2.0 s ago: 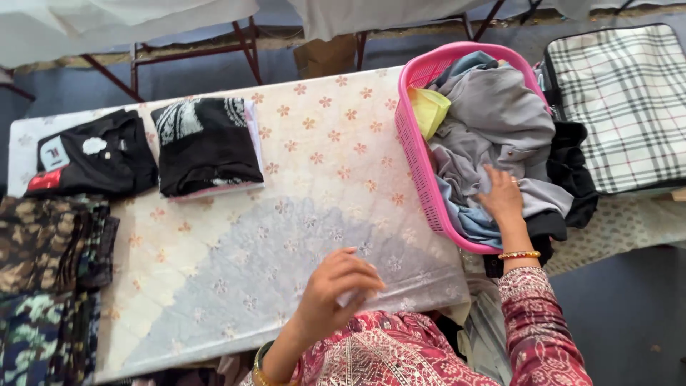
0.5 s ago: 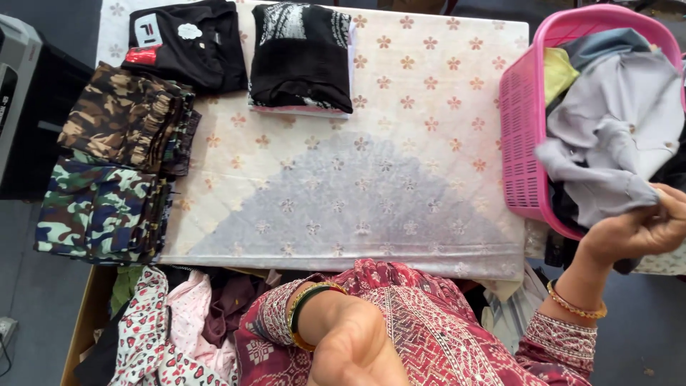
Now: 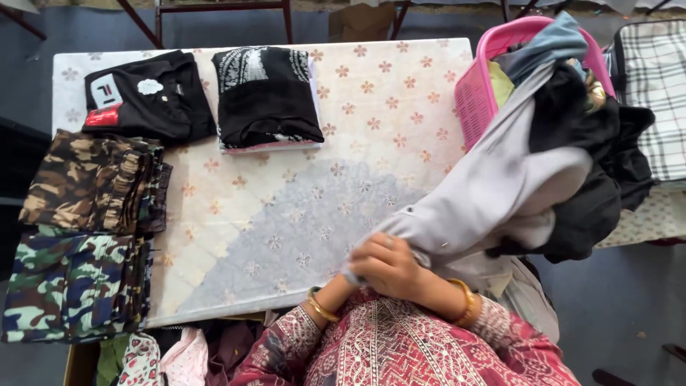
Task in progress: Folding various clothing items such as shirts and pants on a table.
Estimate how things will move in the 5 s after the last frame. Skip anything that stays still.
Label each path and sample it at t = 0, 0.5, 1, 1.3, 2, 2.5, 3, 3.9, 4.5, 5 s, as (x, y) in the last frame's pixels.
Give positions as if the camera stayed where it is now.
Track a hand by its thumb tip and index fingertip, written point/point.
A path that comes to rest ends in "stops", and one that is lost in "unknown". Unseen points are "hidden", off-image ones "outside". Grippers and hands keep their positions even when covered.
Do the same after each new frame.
light gray long-sleeved shirt: (488, 193) (301, 229) (310, 230) (325, 250) (371, 176) (364, 183) (365, 184) (368, 174) (365, 178) (362, 179)
left hand: (406, 243)/(408, 224) (259, 227)/(261, 212) (194, 230)/(190, 216) (196, 249)/(209, 229) (296, 224)/(271, 205) (252, 228)/(242, 215) (290, 247)/(272, 236) (331, 190)/(324, 171) (263, 229)/(267, 221) (257, 229)/(237, 222)
right hand: (361, 269)/(358, 263) (380, 248)/(381, 210) (362, 252)/(361, 246) (416, 219)/(415, 220) (385, 249)/(390, 214) (398, 227)/(400, 226) (385, 260)/(377, 235) (388, 253)/(386, 235) (348, 266)/(341, 257) (440, 217)/(439, 208)

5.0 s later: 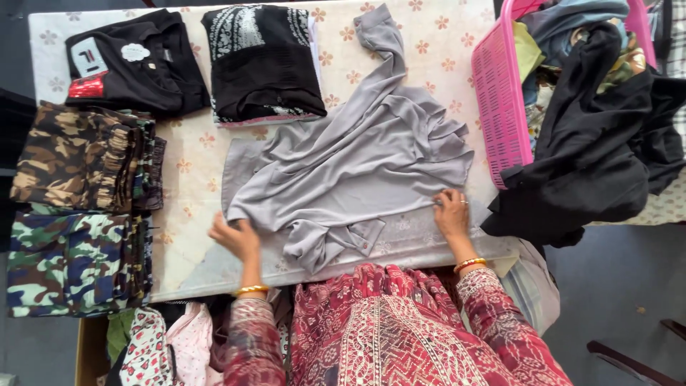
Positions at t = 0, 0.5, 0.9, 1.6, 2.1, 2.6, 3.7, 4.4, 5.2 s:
light gray long-sleeved shirt: (354, 166) (350, 172) (354, 185) (353, 167) (347, 172) (352, 170) (341, 183) (342, 176) (355, 162)
left hand: (242, 219)/(220, 212) (285, 243)/(292, 223) (285, 275)/(295, 255) (274, 177)/(264, 165) (258, 226)/(252, 215) (247, 214)/(229, 206) (234, 238)/(215, 223) (267, 173)/(266, 167) (285, 134)/(279, 131)
right hand: (435, 207)/(435, 198) (451, 212)/(443, 206) (440, 243)/(435, 239) (450, 191)/(455, 176) (375, 249)/(352, 238) (427, 190)/(434, 173) (432, 202)/(438, 186) (416, 151)/(419, 138) (457, 71)/(455, 71)

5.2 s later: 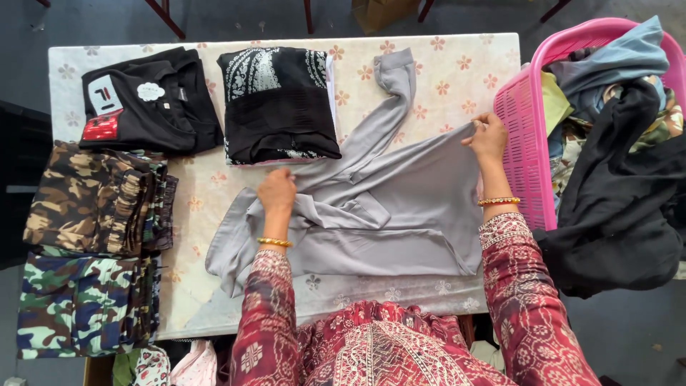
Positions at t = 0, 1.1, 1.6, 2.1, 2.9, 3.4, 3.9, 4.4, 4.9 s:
light gray long-sleeved shirt: (364, 209) (357, 213) (358, 217) (362, 218) (372, 226) (370, 226) (355, 233) (355, 237) (357, 239)
left hand: (292, 176)/(286, 172) (269, 268)/(248, 251) (265, 278)/(258, 272) (258, 292)/(254, 285) (232, 235)/(225, 234) (233, 276)/(207, 251) (270, 313)/(264, 293) (267, 308)/(256, 300) (253, 307)/(254, 299)
right hand: (475, 121)/(474, 120) (426, 195)/(430, 194) (460, 229)/(471, 216) (481, 268)/(488, 263) (450, 280)/(454, 262) (448, 278)/(450, 260) (452, 273)/(456, 253) (464, 260)/(465, 254) (493, 251)/(495, 247)

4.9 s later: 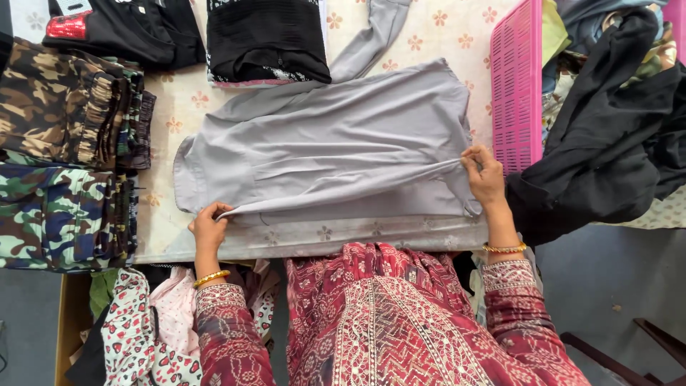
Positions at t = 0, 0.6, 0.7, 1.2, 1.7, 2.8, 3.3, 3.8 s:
left hand: (228, 218)/(230, 210) (224, 227)/(230, 223) (228, 228)/(234, 223) (313, 194)/(306, 183) (272, 216)/(273, 208) (265, 210)/(255, 196) (255, 217)/(250, 206) (248, 219)/(243, 211)
right hand: (464, 158)/(466, 154) (460, 206)/(454, 199) (455, 212)/(450, 205) (447, 190)/(448, 172) (452, 210)/(451, 197) (445, 187)/(459, 176) (445, 179)/(461, 170) (456, 200)/(462, 170)

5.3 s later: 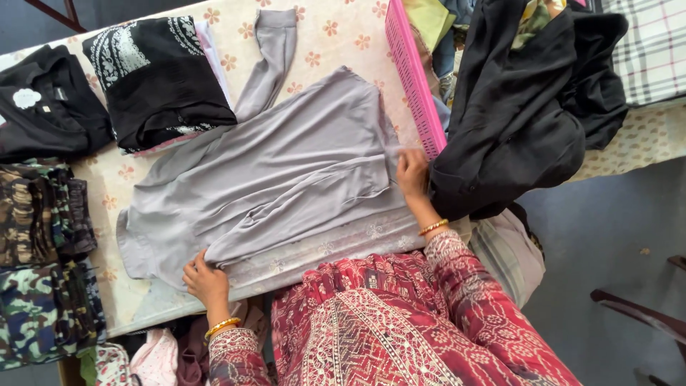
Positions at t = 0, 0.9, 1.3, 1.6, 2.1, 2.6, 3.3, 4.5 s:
light gray long-sleeved shirt: (273, 177) (266, 177) (263, 181) (260, 181) (261, 184) (262, 184) (261, 184) (274, 176)
left hand: (214, 271)/(202, 251) (210, 268)/(202, 246) (205, 260)/(198, 243) (201, 258)/(199, 245) (231, 244)/(219, 238) (225, 235)/(217, 231) (213, 258)/(202, 247) (165, 272)/(149, 283)
right hand: (395, 163)/(397, 154) (393, 180)/(398, 167) (385, 183)/(386, 165) (368, 177)/(380, 162) (365, 190)/(376, 170) (362, 177)/(367, 166) (377, 176)/(385, 179) (395, 198)/(416, 181)

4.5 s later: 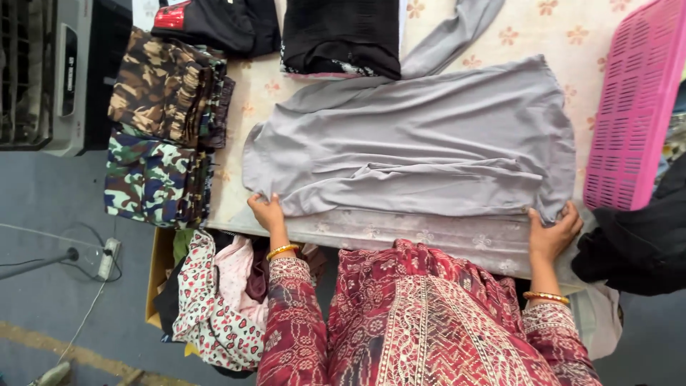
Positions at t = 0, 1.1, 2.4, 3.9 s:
left hand: (273, 192)/(256, 196) (273, 193)/(240, 178) (275, 193)/(275, 186) (359, 173)/(371, 169)
right hand: (532, 212)/(569, 204) (533, 215)/(561, 203) (532, 210)/(555, 197) (531, 208)/(551, 197)

